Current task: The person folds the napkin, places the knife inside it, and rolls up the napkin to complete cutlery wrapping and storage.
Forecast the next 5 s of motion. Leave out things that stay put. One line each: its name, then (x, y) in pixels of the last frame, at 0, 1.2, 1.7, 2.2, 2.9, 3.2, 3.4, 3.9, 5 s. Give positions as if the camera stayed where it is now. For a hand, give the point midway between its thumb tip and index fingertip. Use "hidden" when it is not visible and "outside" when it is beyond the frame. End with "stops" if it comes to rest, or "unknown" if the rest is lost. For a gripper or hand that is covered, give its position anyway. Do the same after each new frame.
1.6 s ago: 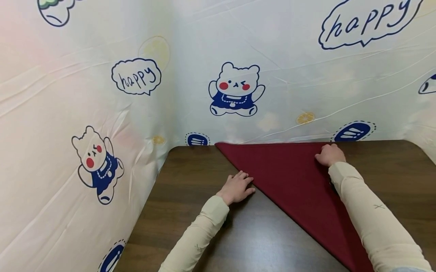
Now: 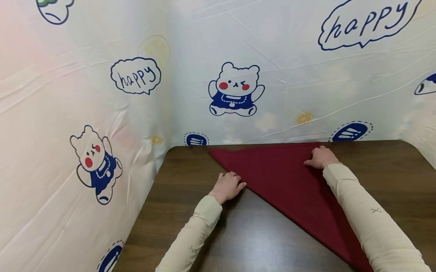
dark red cloth napkin: (298, 185) (292, 191) (289, 192) (289, 194) (288, 196) (287, 196) (287, 195) (283, 195) (285, 198)
left hand: (237, 183) (213, 174) (203, 181) (198, 185) (192, 196) (190, 196) (190, 196) (187, 200) (185, 205)
right hand: (303, 161) (295, 163) (295, 162) (293, 161) (297, 159) (296, 156) (295, 155) (293, 156) (309, 179)

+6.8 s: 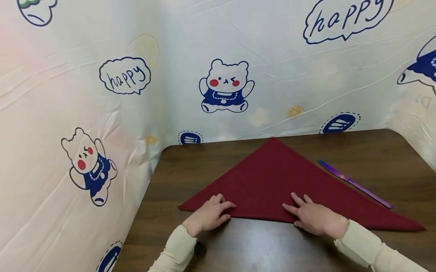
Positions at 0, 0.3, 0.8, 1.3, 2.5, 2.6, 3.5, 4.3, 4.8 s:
left hand: (226, 213) (245, 221) (236, 220) (211, 214) (203, 215) (203, 215) (198, 205) stops
right hand: (284, 217) (271, 231) (294, 228) (330, 225) (378, 208) unknown

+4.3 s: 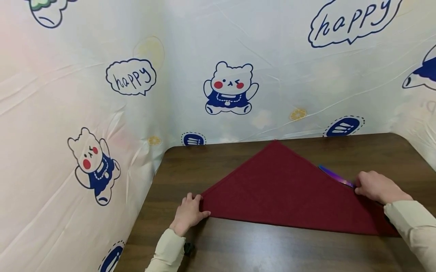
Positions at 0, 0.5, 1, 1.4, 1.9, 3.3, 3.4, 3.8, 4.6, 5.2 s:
iridescent purple table knife: (355, 186) (354, 186) (356, 186) (356, 187) (357, 188) (323, 193) (317, 194) (305, 203) (291, 213) (288, 218)
right hand: (354, 193) (352, 193) (351, 192) (353, 193) (355, 193) (315, 195) (311, 197) (299, 205) (287, 216) (285, 221)

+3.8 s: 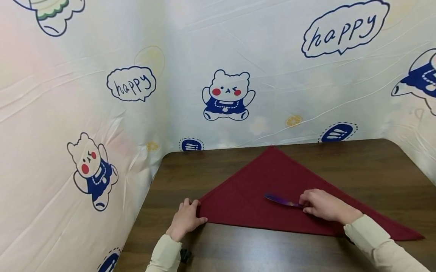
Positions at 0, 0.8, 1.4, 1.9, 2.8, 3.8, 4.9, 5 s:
iridescent purple table knife: (301, 206) (287, 216) (284, 221) (284, 222) (285, 223) stops
right hand: (296, 209) (284, 220) (282, 224) (281, 226) (284, 226) stops

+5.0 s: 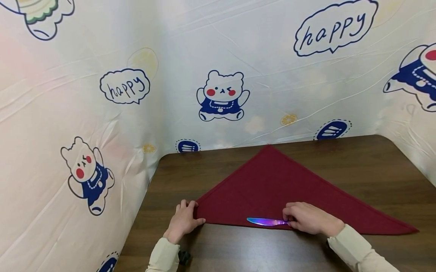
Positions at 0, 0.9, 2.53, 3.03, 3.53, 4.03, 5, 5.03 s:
left hand: (195, 214) (195, 215) (174, 218) (174, 216) (171, 221) (167, 221) stops
right hand: (282, 224) (282, 225) (360, 219) (362, 220) (361, 217) (355, 215) (308, 223) (308, 223)

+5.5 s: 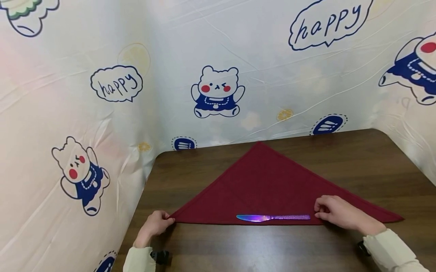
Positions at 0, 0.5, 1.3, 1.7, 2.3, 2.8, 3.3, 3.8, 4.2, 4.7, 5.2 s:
left hand: (164, 223) (165, 217) (174, 208) (187, 206) (202, 203) (218, 202) (234, 203) (246, 206) (256, 208) (266, 207) (274, 211)

